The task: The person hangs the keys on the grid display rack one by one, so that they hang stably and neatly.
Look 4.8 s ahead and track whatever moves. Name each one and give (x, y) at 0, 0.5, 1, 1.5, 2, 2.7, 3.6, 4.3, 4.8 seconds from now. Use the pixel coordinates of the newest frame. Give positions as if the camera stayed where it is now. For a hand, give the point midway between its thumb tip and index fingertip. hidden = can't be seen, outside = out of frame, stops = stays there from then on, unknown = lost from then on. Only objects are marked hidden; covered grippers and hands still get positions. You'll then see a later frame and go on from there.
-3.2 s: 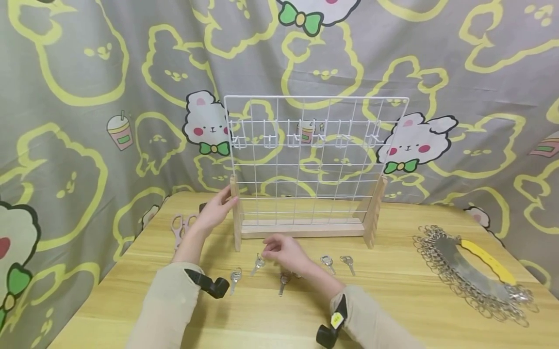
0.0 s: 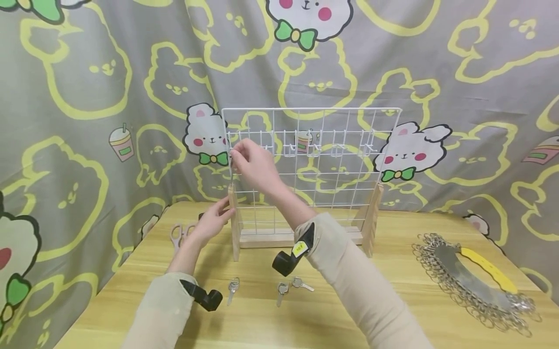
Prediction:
silver key with ring: (232, 290) (232, 290) (232, 290) (232, 290) (232, 290) (232, 290) (231, 292) (240, 290) (251, 283)
right hand: (231, 154) (233, 158) (236, 165) (252, 191) (246, 243) (234, 282) (234, 287) (237, 284) (250, 272)

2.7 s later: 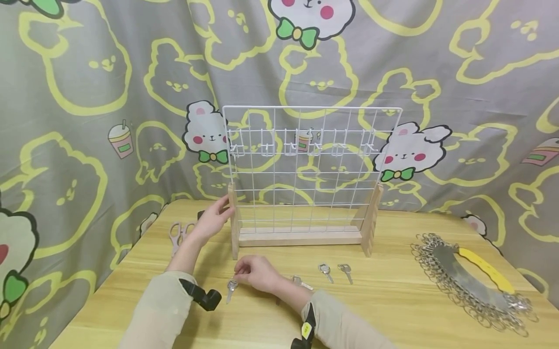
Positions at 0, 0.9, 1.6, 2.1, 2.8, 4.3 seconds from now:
silver key with ring: (231, 289) (231, 290) (239, 288) (250, 281) (267, 230) (268, 166)
right hand: (234, 280) (233, 286) (236, 282) (249, 270) (264, 221) (271, 150)

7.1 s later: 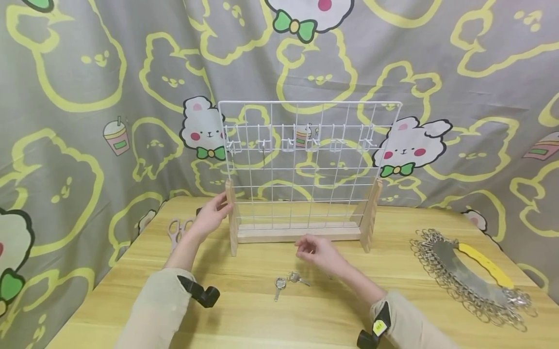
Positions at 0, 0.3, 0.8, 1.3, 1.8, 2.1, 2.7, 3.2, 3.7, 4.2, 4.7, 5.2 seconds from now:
silver key with ring: (298, 278) (298, 278) (294, 278) (295, 275) (296, 271) (299, 261) (301, 235) (299, 217) (294, 189) (292, 162) stops
right hand: (296, 254) (292, 270) (290, 279) (294, 275) (298, 265) (300, 255) (304, 226) (300, 206) (295, 175) (293, 151) (293, 143) (294, 145)

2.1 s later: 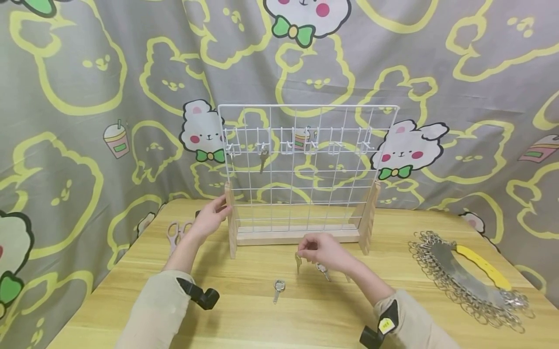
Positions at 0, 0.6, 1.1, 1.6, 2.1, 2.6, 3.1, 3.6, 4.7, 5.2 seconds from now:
silver key with ring: (298, 263) (300, 237) (298, 219) (293, 191) (291, 165) (290, 160) stops
left hand: (228, 200) (228, 195) (226, 189) stops
right hand: (299, 257) (302, 228) (299, 208) (294, 177) (291, 154) (292, 146) (293, 148) (292, 149) (289, 224) (280, 265)

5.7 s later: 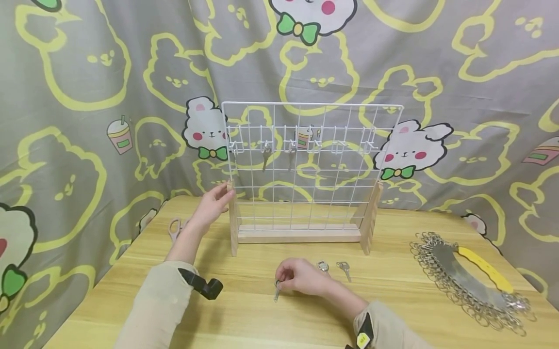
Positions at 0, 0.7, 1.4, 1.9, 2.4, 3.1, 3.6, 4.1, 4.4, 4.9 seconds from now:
silver key with ring: (278, 288) (277, 290) (281, 285) (282, 285) (295, 272) (310, 229) (311, 205) (317, 179) (320, 167) (324, 158)
right hand: (277, 288) (277, 291) (284, 286) (286, 276) (295, 262) (310, 218) (313, 191) (319, 166) (324, 154) (327, 143)

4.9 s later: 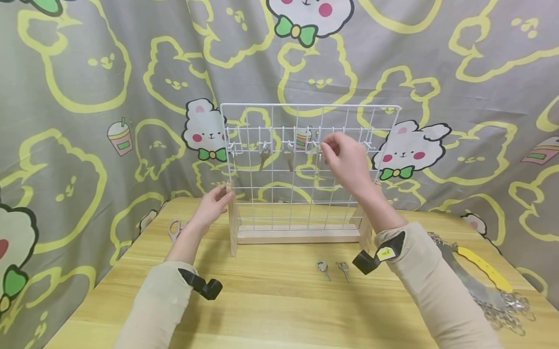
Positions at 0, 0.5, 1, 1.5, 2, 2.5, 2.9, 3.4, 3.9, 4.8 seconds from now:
right hand: (324, 144) (322, 145) (321, 151) (325, 169) (329, 210) (333, 246) (326, 265) (325, 272) (324, 274) (328, 264)

